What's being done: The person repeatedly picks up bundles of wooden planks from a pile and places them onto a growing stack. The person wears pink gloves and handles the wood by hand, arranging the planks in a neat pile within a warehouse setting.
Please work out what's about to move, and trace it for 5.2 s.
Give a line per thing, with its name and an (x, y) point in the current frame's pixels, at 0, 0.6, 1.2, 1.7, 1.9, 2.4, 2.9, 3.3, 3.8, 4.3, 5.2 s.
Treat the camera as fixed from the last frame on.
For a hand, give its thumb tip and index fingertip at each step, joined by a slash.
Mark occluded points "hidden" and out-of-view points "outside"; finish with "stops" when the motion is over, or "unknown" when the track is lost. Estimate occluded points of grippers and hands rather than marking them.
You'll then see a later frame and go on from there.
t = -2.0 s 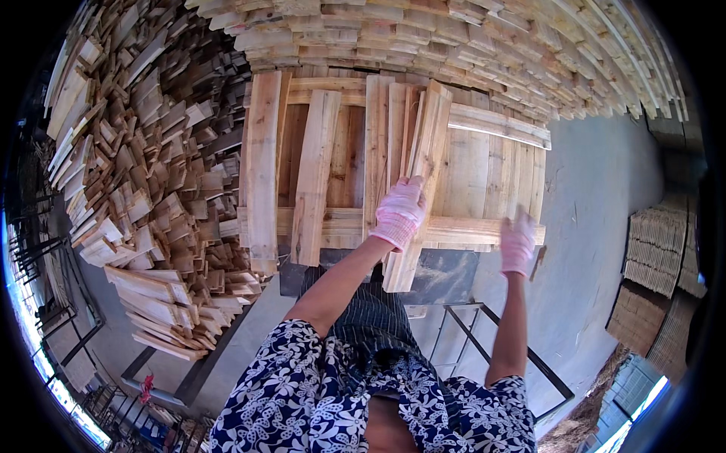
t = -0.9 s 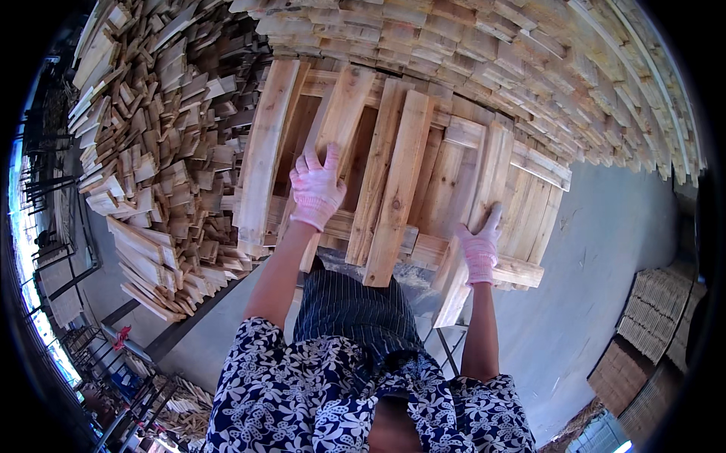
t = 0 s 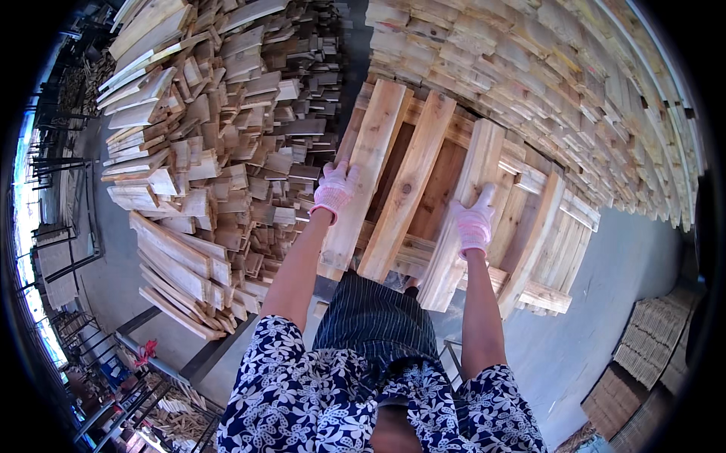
pale wide wooden plank: (363, 176) (356, 172) (342, 167) stops
bunch of wooden planks: (465, 213) (449, 205) (434, 191) stops
narrow wooden plank: (531, 243) (531, 243) (531, 243) (533, 244) (486, 229) outside hidden hidden hidden hidden hidden
bundle of wide planks: hidden hidden hidden (184, 242) (184, 242) (184, 242) (184, 242) (181, 248) (189, 253) (237, 262) (493, 239)
left hand: (355, 168)/(344, 158) (355, 163)/(337, 149) (335, 172)/(333, 153) (370, 250)/(357, 224) (416, 318)/(410, 281) (304, 300)/(296, 279) (183, 288)/(171, 295) (191, 270)/(178, 284) (206, 278)/(193, 278) (237, 290)/(248, 287) (482, 281)/(467, 257)
right hand: (453, 200)/(493, 183) (444, 192)/(481, 179) (424, 173)/(451, 167) (515, 260)/(542, 252) (474, 261)/(497, 234) outside (220, 237)/(226, 212) (201, 264)/(213, 245) (212, 263)/(217, 254) (247, 271)/(250, 256) (497, 294)/(508, 269)

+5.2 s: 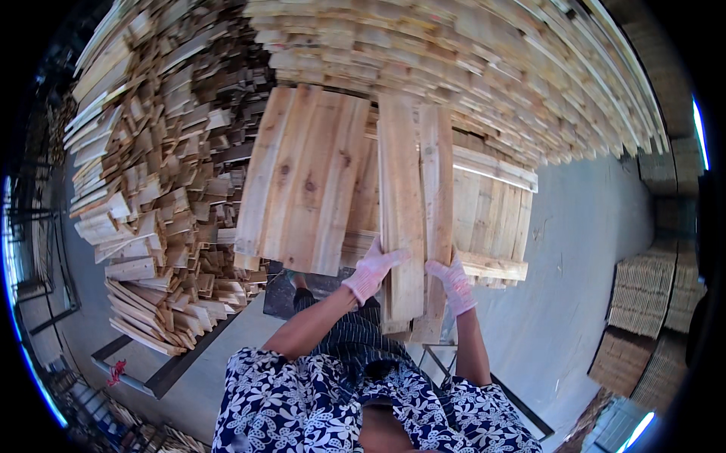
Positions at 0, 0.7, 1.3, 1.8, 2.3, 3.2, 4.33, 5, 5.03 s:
bundle of wide planks: (414, 215) (272, 175) (297, 187) (310, 186) (418, 199) (392, 196) (392, 196) hidden hidden
pair of tan planks: hidden (478, 224) (465, 228) (465, 228) (465, 228) (468, 245) (431, 199) (424, 218) (424, 218)
left hand: (406, 254)/(391, 237) (280, 226)/(253, 215) (304, 226)/(278, 198) (319, 224)/(301, 185) (363, 212)/(350, 184) (240, 205)/(233, 197) (252, 197)/(240, 194) (265, 204)/(245, 191) (256, 212)/(236, 198)
right hand: (427, 264)/(437, 241) (451, 246)/(480, 229) (369, 208)/(395, 193) (360, 205)/(376, 186) (408, 193)/(437, 178) (457, 249)/(484, 238) (421, 205)/(447, 188) (428, 195)/(440, 177) (418, 196)/(427, 176)

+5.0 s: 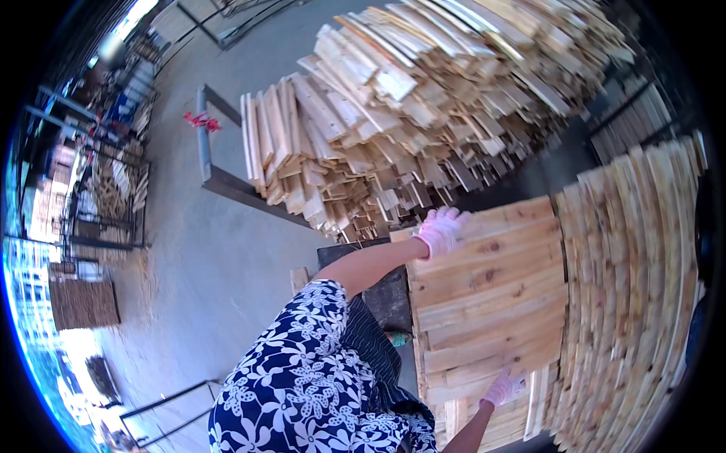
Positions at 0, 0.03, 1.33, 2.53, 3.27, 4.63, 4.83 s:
pair of tan planks: (493, 374) (495, 375) hidden (505, 364) hidden hidden hidden
bundle of mixed planks: (270, 136) (270, 136) (288, 174) (364, 217) (498, 418) (477, 286) (474, 284)
left hand: (461, 242)/(463, 216) (454, 238)/(456, 212) (282, 216)/(290, 225) (324, 224)/(343, 224) (503, 410)/(491, 393) (481, 308)/(488, 272) (470, 314)/(476, 277)
right hand: (510, 366)/(525, 366) (508, 359)/(523, 357) (321, 221)/(344, 200) (366, 295)/(410, 269) (469, 434)/(482, 445) (475, 389)/(493, 400) (474, 392)/(494, 402)

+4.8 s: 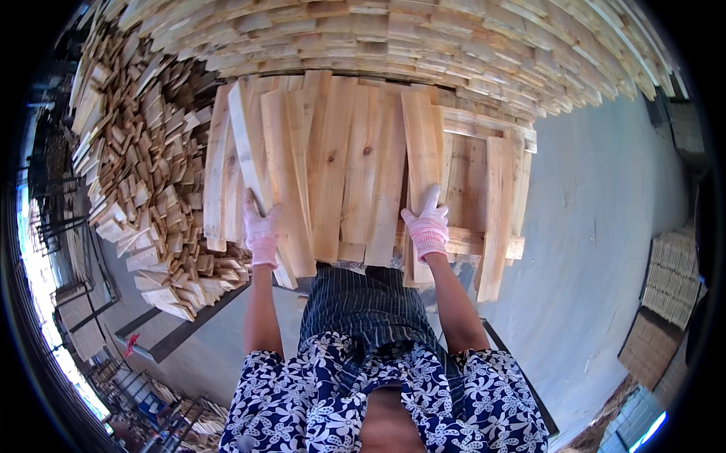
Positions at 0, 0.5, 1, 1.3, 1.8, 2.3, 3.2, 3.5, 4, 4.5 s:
bundle of mixed planks: (270, 187) (290, 184) (272, 185) (269, 178) (356, 189) (393, 209) (313, 174) (300, 172) (263, 253) (311, 285)
few tan planks: (423, 176) (386, 176) (409, 182) (408, 178) (417, 168) (417, 168) (417, 168) (417, 168) (417, 168) hidden
reddish wooden planks: (497, 217) (497, 217) (497, 217) (497, 217) (496, 205) (503, 209) (503, 209) (503, 202) (506, 209) (367, 161)
left hand: (283, 205)/(252, 189) (313, 223)/(278, 195) (292, 204)/(261, 183) (290, 193)/(258, 169) (369, 200)/(344, 165) (398, 218)/(378, 186) (329, 188)/(301, 159) (313, 185)/(283, 157) (268, 264)/(258, 243) (309, 283)/(313, 275)
right hand: (408, 213)/(442, 188) (391, 203)/(419, 178) (419, 208)/(439, 190) (405, 202)/(422, 184) (483, 217)/(505, 200) (399, 198)/(408, 177) (433, 164)/(452, 151) (486, 189)/(513, 173) (496, 202)/(526, 191) (397, 190)/(395, 146)

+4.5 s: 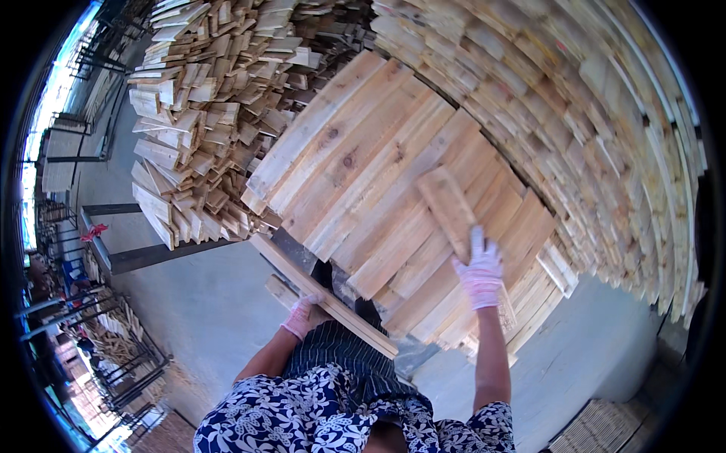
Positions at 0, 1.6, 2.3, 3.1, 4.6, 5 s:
bundle of mixed planks: (323, 297) (310, 257) (314, 205) (339, 214) stops
reddish wooden planks: (463, 232) (415, 108) (432, 117) stops
bundle of planks with orange edge: hidden hidden hidden (160, 65) (159, 106) (171, 136)
left hand: (323, 293)/(327, 286) (329, 263)/(329, 251) (267, 190)/(244, 185) (226, 127)/(233, 129) (178, 136)/(195, 135) (201, 199)/(199, 186)
right hand: (459, 265)/(484, 230) (415, 123)/(415, 90) (351, 269)/(353, 230) (285, 152)/(294, 130) (178, 113)/(205, 92) (183, 173)/(210, 135)

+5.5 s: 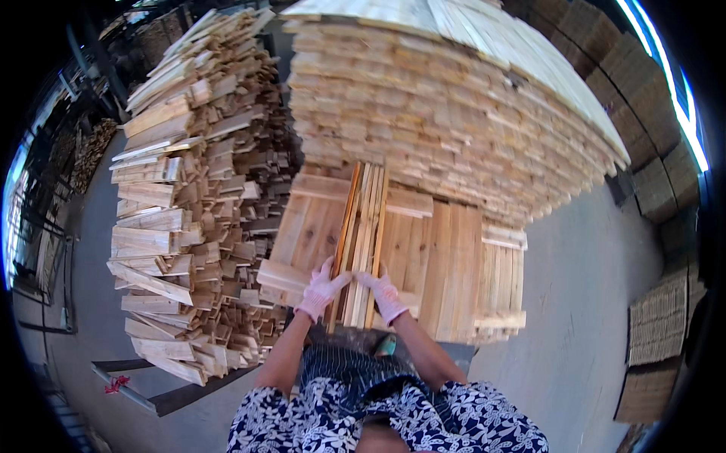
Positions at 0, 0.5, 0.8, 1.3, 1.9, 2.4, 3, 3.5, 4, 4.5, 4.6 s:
bundle of planks with orange edge: (360, 243) (362, 248) (344, 244) (339, 237) (361, 261) (490, 283) (511, 285) (490, 290) hidden hidden hidden
yellowish knotty plank: hidden (486, 288) (480, 280) (411, 264) (479, 295) (464, 290) (464, 290) (464, 290) hidden hidden hidden
left hand: (349, 279)/(327, 257) (366, 288)/(340, 259) (348, 278)/(320, 257) (342, 277)/(318, 265) (353, 300)/(325, 280) (483, 310)/(468, 286) (473, 325)/(470, 304) (444, 325)/(433, 311) (182, 224)/(177, 227) (150, 177)/(153, 193) (149, 177)/(152, 191)
right hand: (360, 275)/(371, 260) (480, 319)/(502, 299) (479, 285)/(497, 272) (410, 266)/(429, 248) (475, 301)/(495, 280) (495, 282)/(498, 278) (496, 282)/(511, 268) (508, 289)/(511, 279) (369, 225)/(365, 216) (187, 138)/(209, 133) (183, 143)/(208, 139)

